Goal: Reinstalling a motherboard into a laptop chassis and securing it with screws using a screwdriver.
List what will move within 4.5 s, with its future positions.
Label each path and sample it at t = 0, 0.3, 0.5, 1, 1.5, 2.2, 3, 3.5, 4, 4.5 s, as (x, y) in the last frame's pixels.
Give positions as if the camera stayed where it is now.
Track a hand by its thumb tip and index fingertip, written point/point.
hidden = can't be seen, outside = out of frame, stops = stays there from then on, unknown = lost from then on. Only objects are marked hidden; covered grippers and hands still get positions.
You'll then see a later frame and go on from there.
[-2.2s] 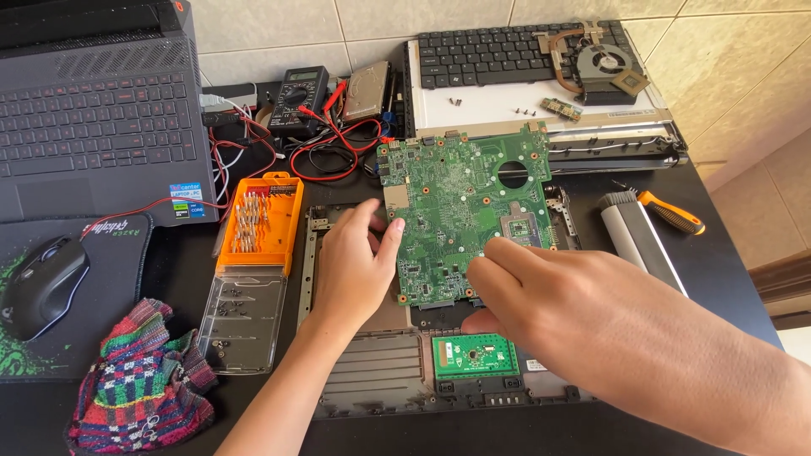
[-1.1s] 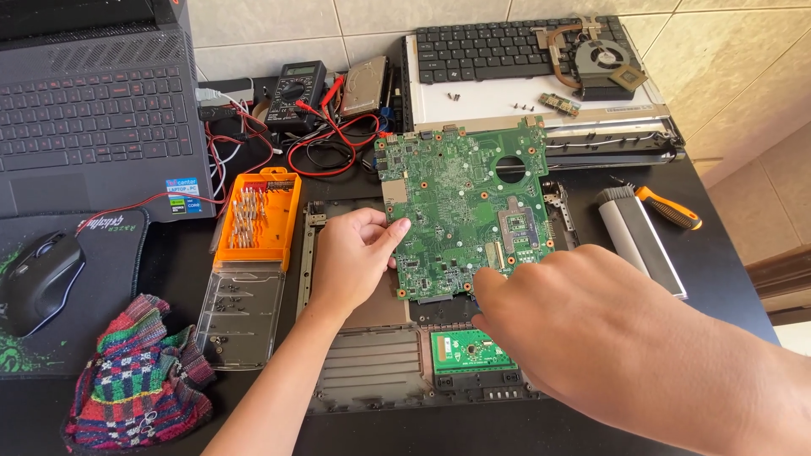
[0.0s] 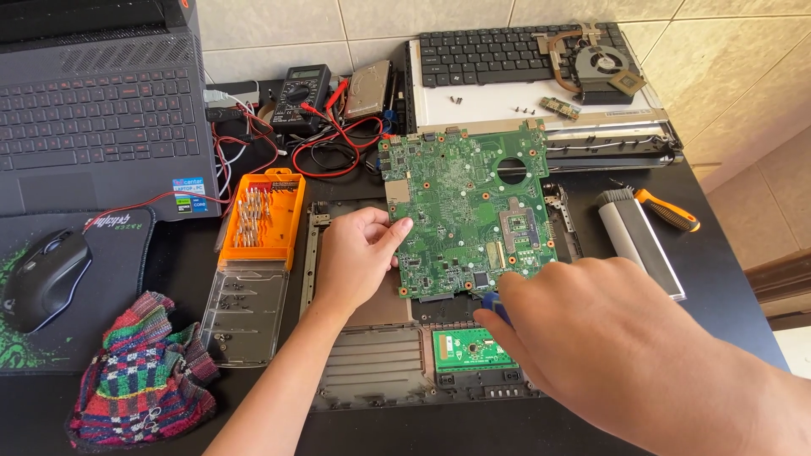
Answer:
blue-handled screwdriver: (497, 307) (531, 282) (417, 268) (267, 307) (269, 308) (484, 265) (530, 280) (538, 278) stops
tiny screw: hidden hidden hidden hidden hidden (372, 265) hidden hidden (414, 260) (414, 255)
left hand: (408, 221)/(397, 241) (390, 218)/(387, 233) (281, 187)/(294, 197) (97, 187)/(155, 192) (103, 190)/(162, 194) (357, 255)/(369, 241) (418, 282)/(422, 284) (411, 265)/(422, 259) (407, 265)/(420, 255) (408, 263)/(416, 257)
right hand: (482, 318)/(544, 328) (510, 297)/(543, 293) (410, 288)/(404, 266) (259, 325)/(262, 304) (254, 324)/(264, 306) (492, 285)/(482, 252) (541, 298)/(531, 268) (552, 294)/(540, 270) (545, 294)/(533, 268) (547, 289)/(536, 266)

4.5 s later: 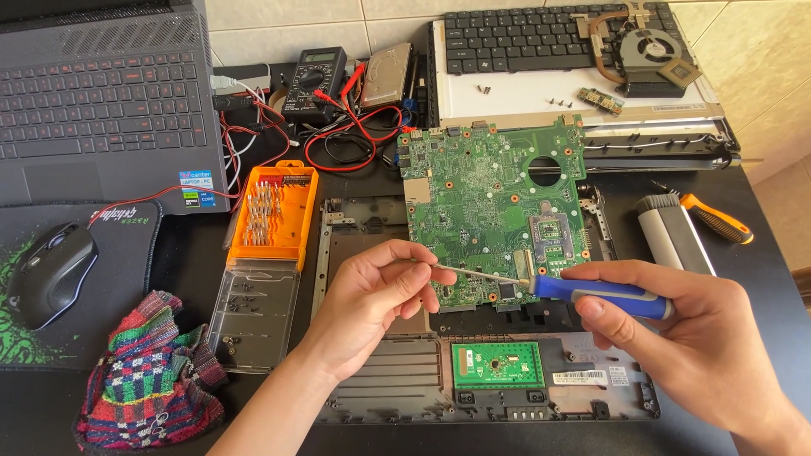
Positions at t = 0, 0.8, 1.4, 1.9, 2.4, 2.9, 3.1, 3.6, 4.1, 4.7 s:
blue-handled screwdriver: (569, 290) (567, 291) (568, 291) (570, 292) (574, 291) (633, 279) (636, 281) (609, 268) (602, 280) (594, 280)
left hand: (429, 274)/(437, 267) (425, 274)/(434, 266) (426, 275)/(435, 264) (433, 277)/(441, 263) (444, 287)/(448, 272) (522, 299)/(522, 275) (558, 280)/(561, 268) (557, 288)/(571, 287) (550, 291)/(571, 293) (552, 299)/(557, 294)
right hand: (582, 310)/(569, 281) (586, 312)/(569, 282) (587, 311)/(569, 280) (590, 306)/(571, 283) (593, 298)/(581, 285) (626, 287)/(637, 262) (617, 291)/(641, 269) (631, 296)/(595, 221) (631, 296)/(581, 251) (601, 302)/(595, 255)

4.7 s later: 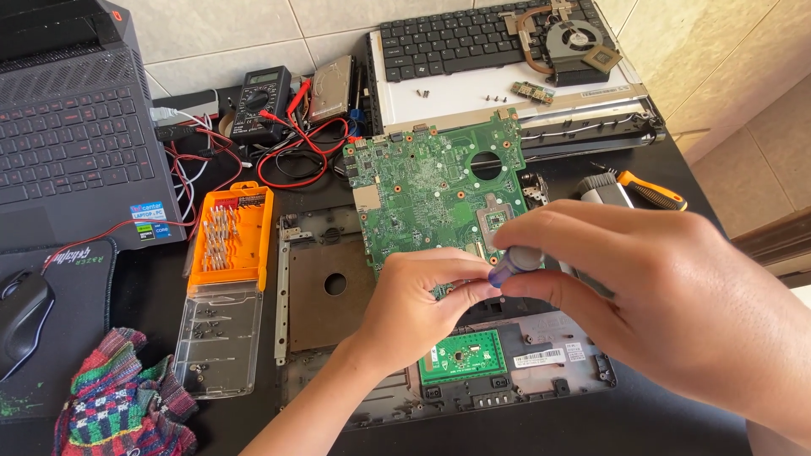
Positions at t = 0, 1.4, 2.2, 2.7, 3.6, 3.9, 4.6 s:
blue-handled screwdriver: (512, 265) (507, 289) (497, 291) (499, 297) (512, 290) (509, 295) (502, 307)
left hand: (495, 287)/(498, 282) (389, 234)/(388, 219) (378, 243)/(361, 222) stops
right hand: (519, 284)/(511, 241) (524, 312)/(529, 309) (495, 307)/(553, 318) (570, 307)/(547, 315) (511, 301)/(566, 309) (523, 311)/(552, 317) (517, 331)/(548, 339)

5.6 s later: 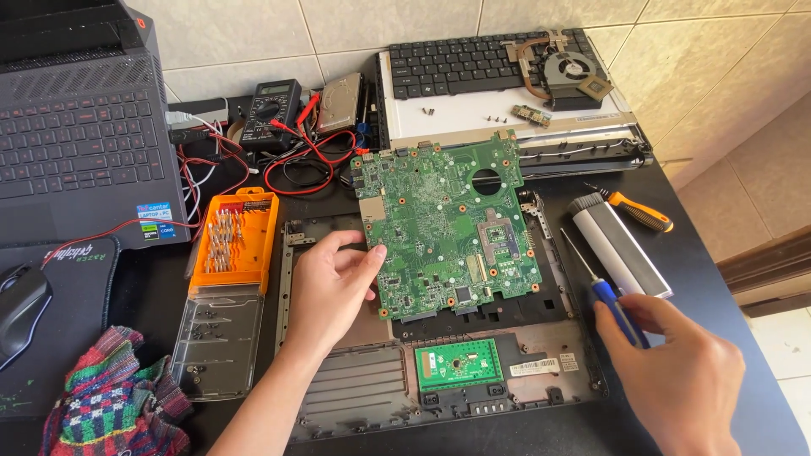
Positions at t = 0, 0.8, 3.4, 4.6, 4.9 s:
green laptop motherboard: (444, 228) (444, 228) (465, 324) (481, 353) (484, 397)
blue-handled screwdriver: (607, 295) (595, 289) hidden (588, 280) (588, 280)
right hand: (607, 308)/(621, 306) (594, 304)/(608, 300) (571, 290)/(561, 277) (599, 272)/(586, 250) (564, 313)/(530, 230)

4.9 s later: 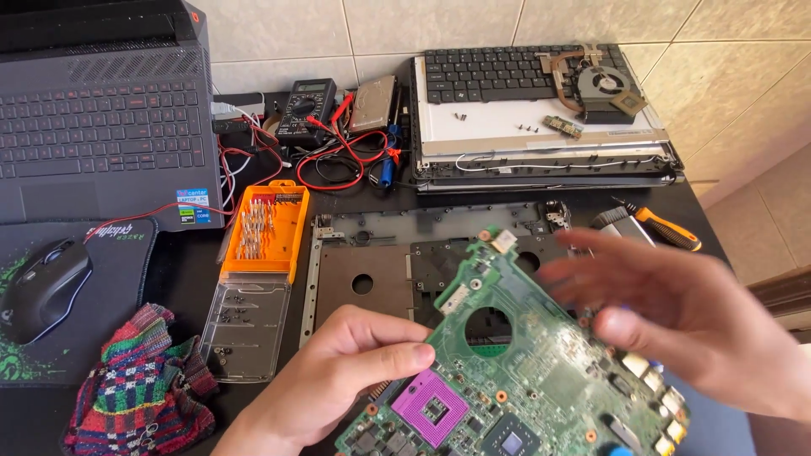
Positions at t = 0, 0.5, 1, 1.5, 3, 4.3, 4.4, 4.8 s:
green laptop motherboard: (513, 399) (527, 307) (546, 287) (519, 285) (508, 309) (528, 320) (526, 323) (521, 325)
left hand: (435, 353)/(410, 389) (332, 274)/(419, 285) (447, 321)/(449, 319) (401, 310)/(407, 295) (390, 323)/(392, 312) (429, 332)/(425, 328) (426, 330)/(426, 332) (422, 326)/(427, 336)
right hand: (599, 322)/(565, 239) (613, 278)/(584, 262) (619, 330)/(612, 301) (711, 304)/(635, 296) (722, 283)/(613, 275) (618, 302)/(586, 286) (614, 303)/(591, 287) (603, 310)/(598, 294)

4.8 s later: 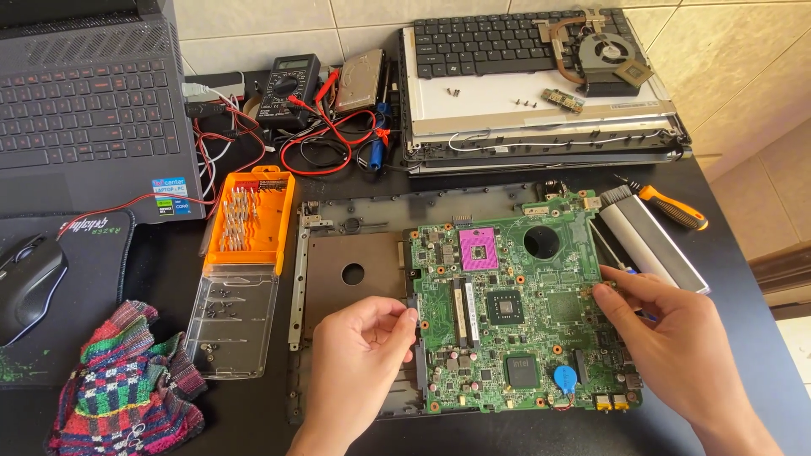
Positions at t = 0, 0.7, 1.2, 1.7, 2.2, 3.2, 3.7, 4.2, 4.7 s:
blue-handled screwdriver: (630, 274) (630, 274) (630, 274) (630, 274) (630, 274) (630, 274) (631, 286) (632, 293) (510, 258)
left hand: (413, 316)/(419, 327) (413, 310)/(416, 327) (417, 309)/(408, 324) (419, 312)/(417, 310) (426, 325)/(414, 299) (441, 397)/(426, 322) (435, 385)/(424, 323) (410, 360)/(413, 323) (399, 352)/(404, 329)
right hand: (602, 294)/(597, 277) (586, 287)/(589, 275) (588, 293)/(594, 280) (596, 294)/(595, 283) (594, 301)/(588, 289) (578, 362)/(575, 293) (631, 308)/(634, 288) (658, 332)/(660, 307) (579, 278)/(576, 226)

